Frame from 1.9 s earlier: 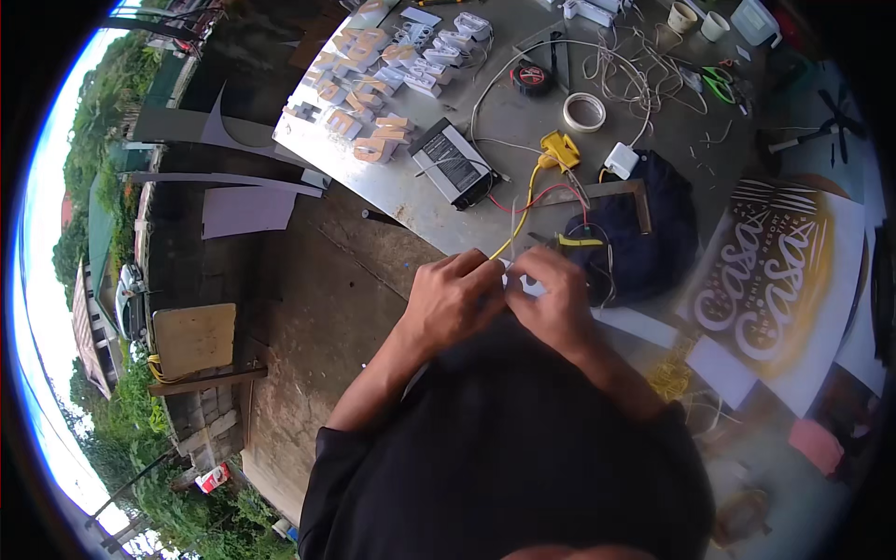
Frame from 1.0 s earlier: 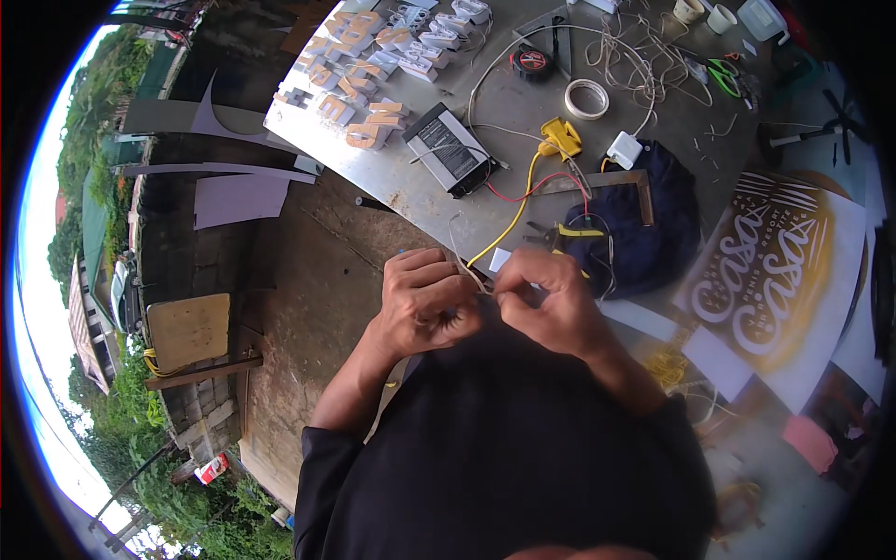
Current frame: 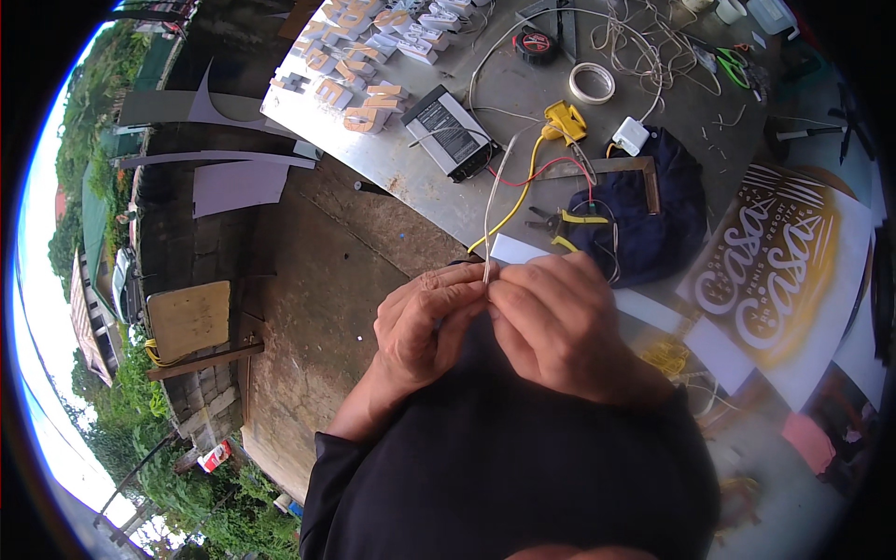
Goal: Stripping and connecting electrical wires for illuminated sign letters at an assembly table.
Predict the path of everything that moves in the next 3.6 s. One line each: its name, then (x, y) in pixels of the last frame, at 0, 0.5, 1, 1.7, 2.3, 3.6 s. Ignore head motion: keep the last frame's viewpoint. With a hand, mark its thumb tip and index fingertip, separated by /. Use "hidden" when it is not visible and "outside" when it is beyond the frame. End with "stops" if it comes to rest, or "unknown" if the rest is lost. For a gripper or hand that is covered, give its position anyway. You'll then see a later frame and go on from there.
short white two-core wire: (487, 231) (466, 258) (458, 291) (463, 289) (491, 303) (490, 272)
left hand: (474, 286)/(477, 283) (468, 320)/(471, 309) (461, 335)/(460, 334) (444, 325)/(442, 321) (487, 303)/(482, 283) (480, 261)/(488, 272)
right hand: (498, 306)/(499, 288) (508, 322)/(501, 300) (493, 336)/(492, 320) (495, 325)/(495, 317) (507, 292)/(510, 301) (509, 242)/(494, 242)

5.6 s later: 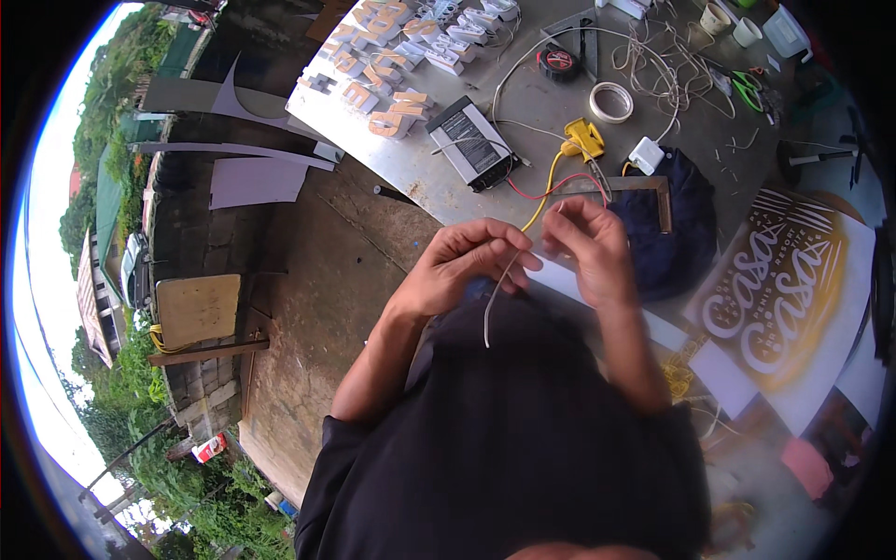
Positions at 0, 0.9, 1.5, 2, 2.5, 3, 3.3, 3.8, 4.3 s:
short white two-core wire: (496, 288) (493, 285) (536, 316) (488, 322) (380, 327) (332, 292) (313, 287) hidden hidden
left hand: (511, 247)/(526, 235) (503, 234)/(510, 224) (522, 291)/(515, 271) (478, 319)/(474, 307) (373, 302)/(376, 282) (335, 267)/(328, 255) (314, 273)/(311, 258) (289, 299)/(294, 287) (291, 293)/(285, 296)
right hand: (543, 220)/(542, 219) (545, 248)/(552, 222) (535, 274)/(544, 268) (494, 322)/(497, 308) (399, 305)/(370, 284) (353, 280)/(325, 259) (335, 282)/(307, 264) (317, 305)/(289, 289) (296, 328)/(283, 314)

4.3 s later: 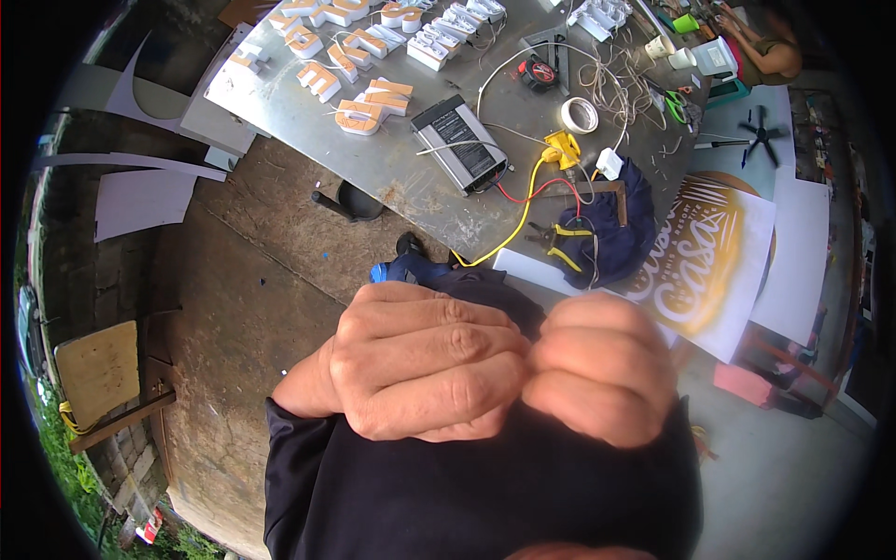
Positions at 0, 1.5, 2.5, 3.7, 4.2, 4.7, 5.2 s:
short white two-core wire: hidden hidden (503, 252) (493, 236) hidden hidden hidden
left hand: (499, 349)/(514, 356) (543, 309)/(533, 299) (492, 240)/(498, 232) (484, 238)/(483, 230) (488, 243)/(491, 229) (485, 248)/(491, 222) (465, 230)/(462, 220)
right hand: (513, 393)/(533, 381) (525, 330)/(546, 319) (516, 240)/(520, 232) (509, 237)/(510, 227) (508, 235)/(513, 233) (502, 230)/(508, 228) (489, 215)/(487, 208)

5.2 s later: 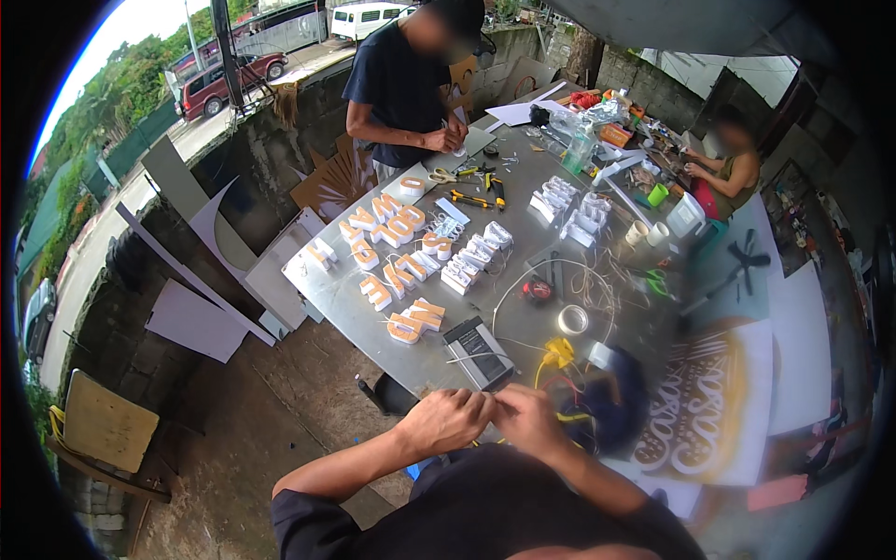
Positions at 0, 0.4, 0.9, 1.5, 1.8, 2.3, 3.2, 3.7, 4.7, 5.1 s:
short white two-core wire: hidden (492, 402) hidden hidden hidden (482, 410) (476, 417) (488, 401) (482, 426) (477, 439)
left hand: (479, 412)/(477, 406) (476, 415)/(476, 409) (481, 413)/(483, 403) (489, 423)/(484, 410) (486, 431)/(479, 420) (476, 427)/(476, 411) (447, 408)/(449, 408) (478, 413)/(483, 395) (477, 427)/(478, 428) (474, 444)/(474, 445)
right hand: (495, 402)/(494, 397) (495, 411)/(499, 409) (493, 409)/(503, 409) (497, 421)/(501, 414) (489, 420)/(499, 417) (487, 411)/(491, 412) (497, 424)/(495, 429) (504, 408)/(497, 417) (489, 420)/(487, 417) (483, 438)/(478, 437)

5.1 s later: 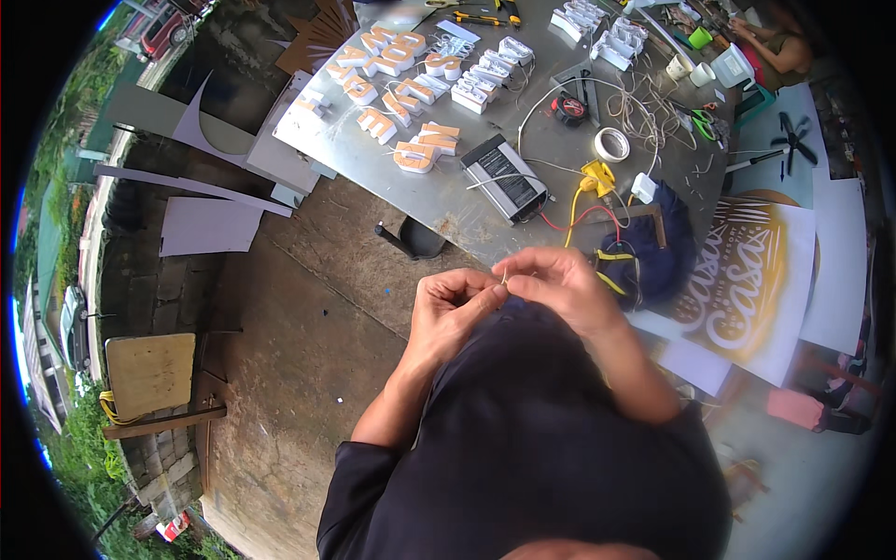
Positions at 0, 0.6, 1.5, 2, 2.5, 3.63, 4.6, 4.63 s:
short white two-core wire: (503, 280) (540, 283) (496, 238) (504, 236) (506, 243) (519, 262) stops
yellow-handled wire stripper pliers: (598, 262) (598, 262) (598, 262) (598, 262) (615, 253) (581, 254) (560, 263) (560, 264)
left hand: (499, 286)/(499, 288) (531, 288)/(530, 291) (500, 240)/(495, 243) (507, 234)/(503, 243) (511, 241)/(507, 254) (524, 272)/(522, 268) (512, 280)/(516, 274) (510, 279)/(516, 273)
right hand: (510, 278)/(503, 277) (549, 256)/(539, 260) (771, 355)/(776, 334) (597, 288)/(605, 268) (600, 283)/(607, 262) (572, 308)/(572, 238) (561, 318)/(544, 289) (561, 321)/(543, 290)

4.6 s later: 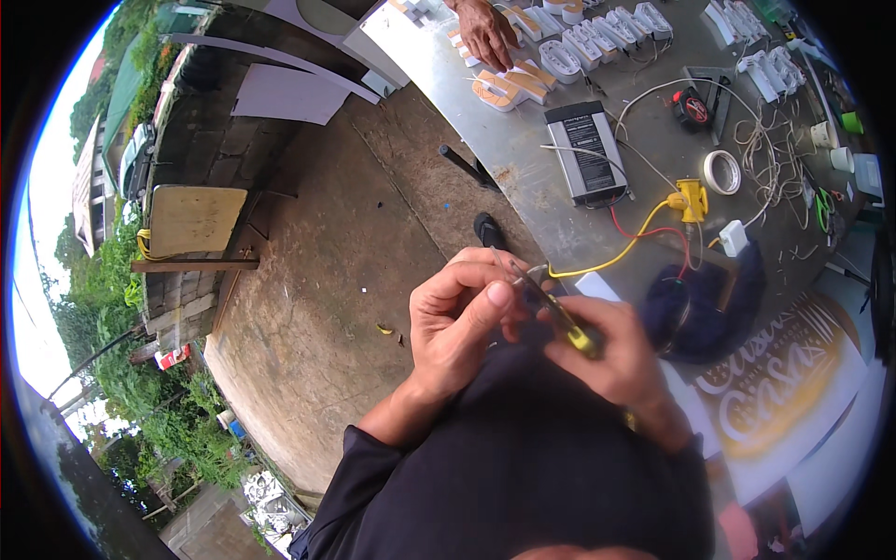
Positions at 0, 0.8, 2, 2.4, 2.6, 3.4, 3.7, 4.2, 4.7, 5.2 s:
short white two-core wire: (518, 280) (499, 262) (519, 281) (519, 280) (516, 281) (484, 373) (469, 380) (382, 351) (434, 313) (414, 264)
yellow-handled wire stripper pliers: (554, 311) (550, 293) (547, 306) (548, 293) (547, 294) (522, 370) (508, 376) (521, 345) (493, 343) (521, 325)
left hand: (499, 291)/(511, 286) (500, 271)/(501, 270) (510, 292)/(507, 286) (516, 290)/(513, 282) (512, 297)/(511, 280) (491, 381)/(464, 389) (469, 386)/(449, 395) (385, 357)/(389, 374) (462, 329)/(411, 338) (402, 274)/(427, 293)
right hand: (550, 351)/(551, 306) (546, 325)/(553, 281) (542, 346)/(540, 310) (542, 320)/(542, 292) (542, 311)/(546, 282) (532, 381)/(535, 357) (523, 390)/(522, 363) (521, 369)/(538, 354) (523, 367)/(525, 336) (531, 347)/(541, 312)

